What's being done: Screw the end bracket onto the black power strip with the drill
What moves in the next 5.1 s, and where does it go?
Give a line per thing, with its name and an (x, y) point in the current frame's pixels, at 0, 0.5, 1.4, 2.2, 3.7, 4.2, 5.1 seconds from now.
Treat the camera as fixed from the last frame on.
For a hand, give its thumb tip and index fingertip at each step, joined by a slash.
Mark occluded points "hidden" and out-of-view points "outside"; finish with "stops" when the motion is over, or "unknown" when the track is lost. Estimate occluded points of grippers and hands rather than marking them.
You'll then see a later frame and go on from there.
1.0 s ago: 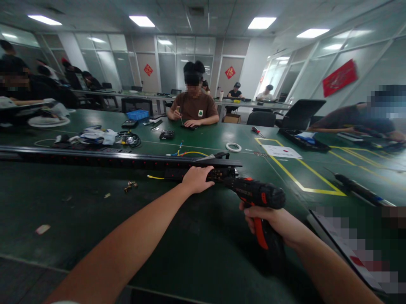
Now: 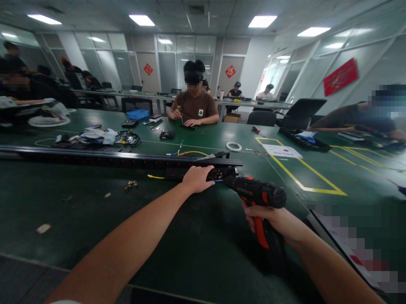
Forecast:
right hand: (244, 210)/(245, 210) (244, 211)/(245, 211) (244, 210)/(246, 212) (242, 206)/(238, 205) (244, 210)/(246, 211) (244, 210)/(245, 211) (244, 210)/(235, 202)

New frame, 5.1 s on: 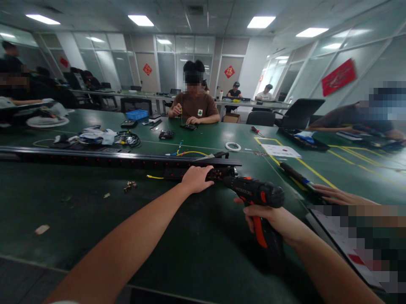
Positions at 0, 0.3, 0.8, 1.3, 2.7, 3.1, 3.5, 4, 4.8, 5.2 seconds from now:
right hand: (244, 209)/(235, 202) (243, 208)/(239, 207) (242, 207)/(245, 210) (244, 208)/(244, 210) (243, 208)/(243, 209) (243, 208)/(244, 209) (242, 208)/(247, 209) (243, 209)/(247, 212) (241, 206)/(240, 206) (243, 207)/(243, 207)

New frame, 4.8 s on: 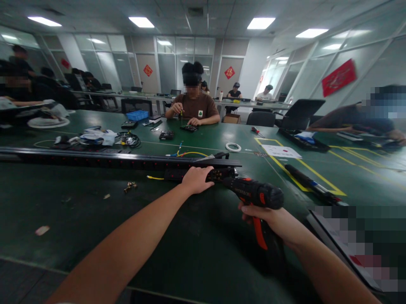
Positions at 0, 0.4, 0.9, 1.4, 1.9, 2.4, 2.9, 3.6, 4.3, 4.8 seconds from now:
right hand: (241, 207)/(240, 207) (243, 208)/(243, 208) (245, 207)/(244, 207) (244, 208)/(245, 210) (243, 208)/(245, 211) (243, 208)/(246, 213) (244, 208)/(245, 211) (244, 203)/(243, 202) (244, 204)/(246, 209) (243, 205)/(249, 214)

